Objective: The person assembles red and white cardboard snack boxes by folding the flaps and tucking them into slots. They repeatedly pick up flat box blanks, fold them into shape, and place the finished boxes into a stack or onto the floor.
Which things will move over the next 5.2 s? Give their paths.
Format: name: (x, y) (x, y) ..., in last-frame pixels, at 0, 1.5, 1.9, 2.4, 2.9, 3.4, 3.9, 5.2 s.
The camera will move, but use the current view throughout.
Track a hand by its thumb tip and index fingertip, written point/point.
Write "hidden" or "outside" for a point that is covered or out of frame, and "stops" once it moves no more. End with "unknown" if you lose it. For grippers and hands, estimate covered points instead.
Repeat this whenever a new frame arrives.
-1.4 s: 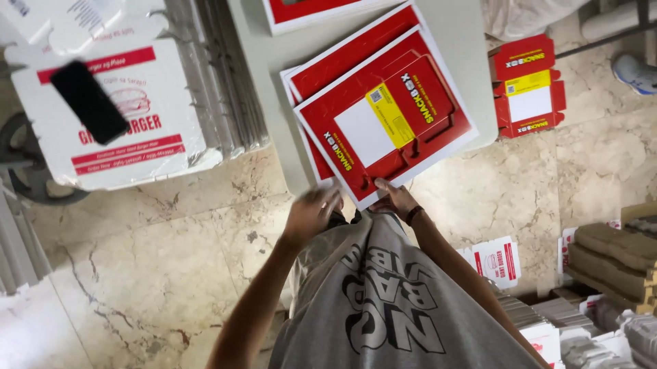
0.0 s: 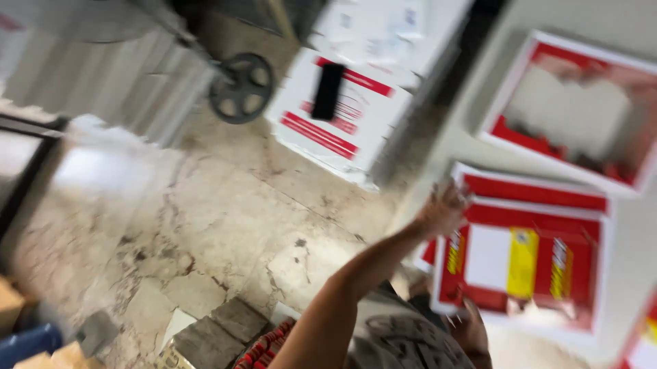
red Snackbox die-cut box blanks: (518, 266) (534, 263) (532, 265) (526, 279) outside outside outside (518, 255)
stack of red Snackbox sheets: (524, 210) (524, 210) (524, 210) (524, 210) (519, 231) (502, 236) (501, 234) (501, 209)
left hand: (458, 218)/(467, 199) (466, 271)/(509, 244) (476, 267)/(514, 243) (477, 250)/(478, 224) (519, 311)/(542, 266) (483, 304)/(516, 275) (491, 299)/(514, 272) (499, 282)/(502, 246)
right hand: (465, 297)/(460, 293) (480, 308)/(468, 307) (473, 316)/(465, 310) (506, 329)/(499, 332) outside outside outside (615, 312)/(613, 323)

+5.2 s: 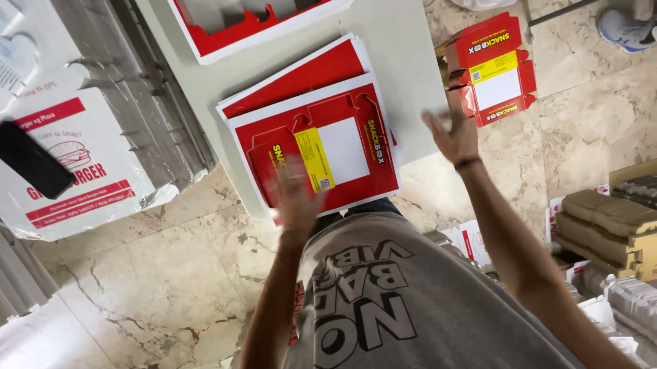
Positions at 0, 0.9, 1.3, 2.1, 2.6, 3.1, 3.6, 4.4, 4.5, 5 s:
left hand: (328, 183)/(299, 160) (378, 180)/(373, 136) (375, 181)/(371, 139) (379, 176)/(372, 135) (362, 178)/(375, 137) (362, 177)/(372, 139) (325, 188)/(334, 149) (313, 171)/(318, 137) (287, 154)/(278, 113) (261, 146)/(251, 117)
right hand: (415, 121)/(424, 126) (386, 172)/(382, 189) (382, 170)/(394, 179) (393, 175)/(390, 186) (376, 171)/(376, 189) (365, 183)/(367, 202) (351, 191)/(348, 202) (342, 197)/(343, 206) (357, 194)/(356, 199) (397, 169)/(404, 157)

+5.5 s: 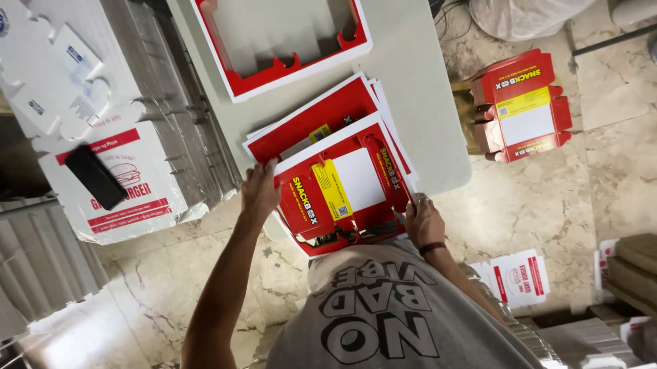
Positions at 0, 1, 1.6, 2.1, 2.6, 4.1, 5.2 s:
red Snackbox die-cut box blanks: (339, 187) (344, 185) (344, 185) (344, 185) (344, 185) (331, 193) (542, 116)
red and white cardboard offcut frame: hidden (272, 8) (284, 13) (281, 6) outside stops
left hand: (278, 185)/(273, 159) outside outside outside (149, 186)/(95, 184) (257, 219)/(245, 201) (522, 70)/(528, 51)
right hand: (409, 204)/(416, 195) (369, 23)/(378, 6) (364, 21)/(375, 23) (358, 16)/(372, 30) (497, 126)/(506, 116) (422, 181)/(414, 170) (549, 161)/(553, 161)

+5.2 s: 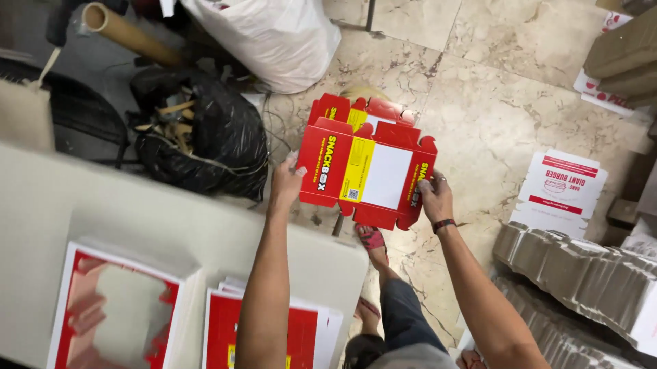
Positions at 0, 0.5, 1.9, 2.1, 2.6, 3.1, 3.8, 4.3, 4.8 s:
red Snackbox die-cut box blanks: (365, 172) (358, 136) stops
stack of red Snackbox sheets: (275, 333) (275, 333) (269, 340) (276, 333) (277, 329) (280, 324) (270, 346) (266, 354) (230, 339)
left hand: (308, 174)/(299, 155) (308, 162)/(296, 133) outside outside outside outside outside outside outside
right hand: (419, 181)/(426, 170) (395, 151)/(411, 145) (309, 316)/(305, 289) (320, 315)/(319, 287) (321, 296)/(330, 278) (327, 289)/(334, 271) (307, 328)/(317, 311) (305, 337)/(314, 314) (333, 337)/(343, 313)

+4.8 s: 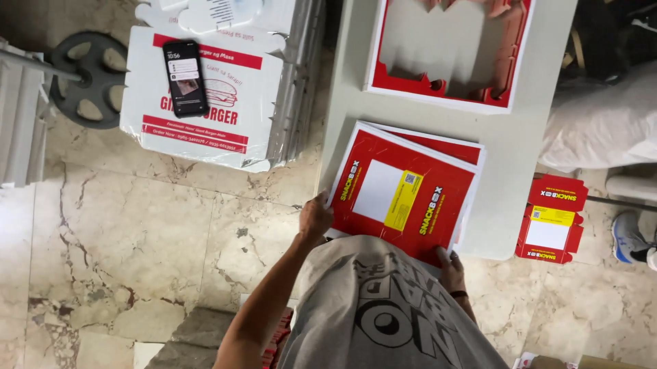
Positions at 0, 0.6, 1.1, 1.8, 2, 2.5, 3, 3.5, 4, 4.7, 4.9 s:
bunch of red Snackbox sheets: (400, 197) (418, 201) (443, 199) (398, 202) (394, 204) (395, 204) (393, 204) (392, 204) (395, 209) (405, 209) (399, 206)
left hand: (337, 211)/(331, 192) (338, 211)/(341, 199) (357, 163)/(357, 174) (336, 231)/(331, 213) (333, 234)/(327, 218) (418, 241)/(426, 209) (428, 241)/(442, 202) (419, 239)/(444, 207) (419, 242)/(444, 208) (412, 237)/(438, 203) (410, 234)/(434, 208)
right hand: (437, 245)/(442, 245) (488, 248)/(489, 233) (557, 210)/(521, 210) (446, 258)/(447, 249) (439, 259)/(435, 252) (437, 250)/(435, 258) (439, 250)/(433, 256) (438, 225)/(446, 237) (449, 185)/(457, 207) (462, 175)/(463, 185) (510, 201)/(504, 208)

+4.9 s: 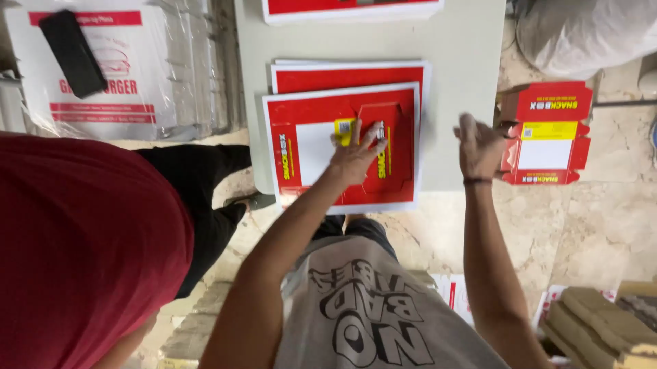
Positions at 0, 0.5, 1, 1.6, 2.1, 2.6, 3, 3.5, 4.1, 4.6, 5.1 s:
bunch of red Snackbox sheets: (343, 149) (342, 145) (349, 144) (344, 133) (344, 132) (346, 137) (358, 134) (359, 134) (361, 135) (364, 134) (356, 175)
left hand: (361, 177)/(383, 144) (348, 185)/(382, 160) (358, 183)/(385, 156) (339, 178)/(371, 156) (320, 155)/(362, 146) (302, 187)/(326, 164) (309, 186)/(338, 164) (307, 162)/(341, 139) (311, 170)/(340, 144) (315, 147)/(325, 116) (294, 203)/(282, 167)
right hand: (460, 117)/(459, 127) (367, 195)/(374, 190) (377, 190)/(384, 184) (360, 182)/(361, 179) (358, 198)/(356, 188) (292, 223)/(299, 221) (328, 203)/(335, 216) (316, 206)/(328, 197) (320, 221)/(318, 208) (342, 201)/(340, 204) (368, 230)/(380, 230)

